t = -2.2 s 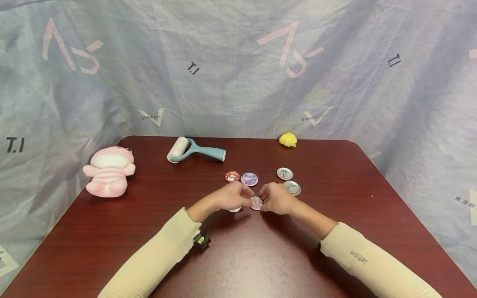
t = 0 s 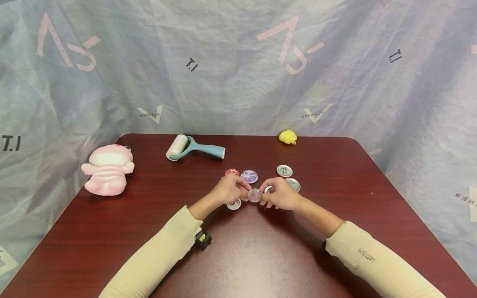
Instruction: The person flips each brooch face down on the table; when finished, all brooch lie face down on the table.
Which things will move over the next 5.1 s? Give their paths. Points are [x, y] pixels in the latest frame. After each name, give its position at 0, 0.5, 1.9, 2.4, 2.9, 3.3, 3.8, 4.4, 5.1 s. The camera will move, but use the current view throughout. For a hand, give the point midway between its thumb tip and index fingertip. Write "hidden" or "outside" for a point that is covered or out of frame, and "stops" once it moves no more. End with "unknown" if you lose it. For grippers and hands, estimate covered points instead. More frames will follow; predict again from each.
left hand: [253, 194] [254, 195] [255, 199] [255, 200] [256, 202] [257, 205] [258, 204] [258, 202] [239, 191]

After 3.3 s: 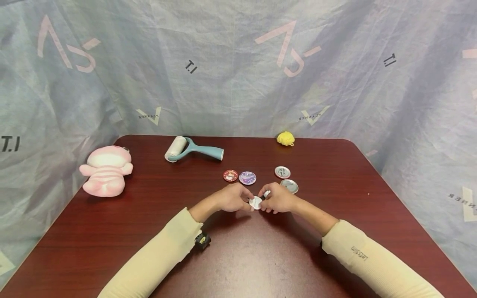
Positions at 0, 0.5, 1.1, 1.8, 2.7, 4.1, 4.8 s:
left hand: [256, 206] [257, 205] [256, 203] [238, 192] [227, 197] stops
right hand: [262, 203] [263, 203] [262, 202] [260, 191] [244, 198] [239, 205] [239, 206]

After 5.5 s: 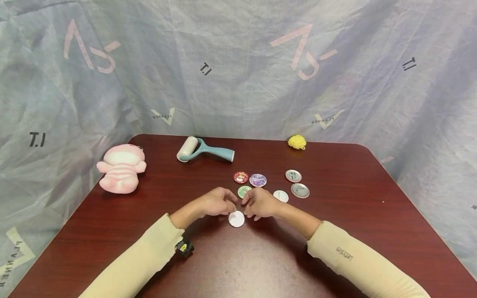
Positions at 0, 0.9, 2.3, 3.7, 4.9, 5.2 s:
white patterned round brooch: [236, 219] [240, 214] [241, 202] [240, 201] [241, 212] [241, 214]

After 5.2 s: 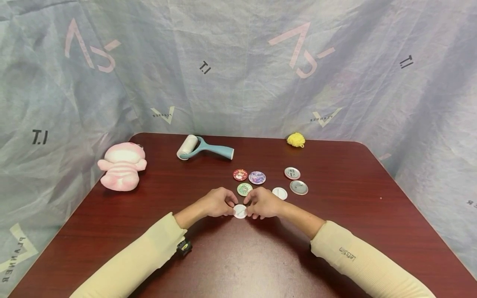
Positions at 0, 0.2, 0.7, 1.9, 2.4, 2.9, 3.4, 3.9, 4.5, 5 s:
left hand: [238, 210] [238, 211] [239, 211] [239, 190] [240, 187] [240, 188] stops
right hand: [248, 210] [248, 211] [248, 211] [256, 188] [255, 189] [253, 190] stops

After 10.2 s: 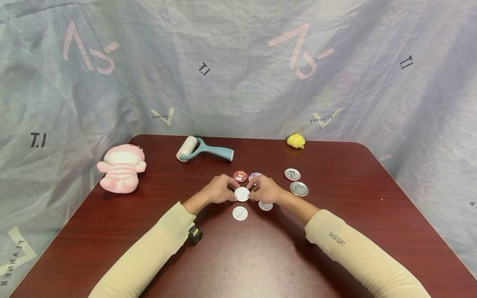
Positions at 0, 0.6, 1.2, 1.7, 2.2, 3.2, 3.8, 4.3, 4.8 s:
left hand: [241, 195] [242, 196] [242, 195] [248, 189] [258, 190] [258, 180] stops
right hand: [251, 194] [251, 195] [255, 191] [266, 188] [278, 187] [271, 176] [270, 177] [268, 178] [267, 178]

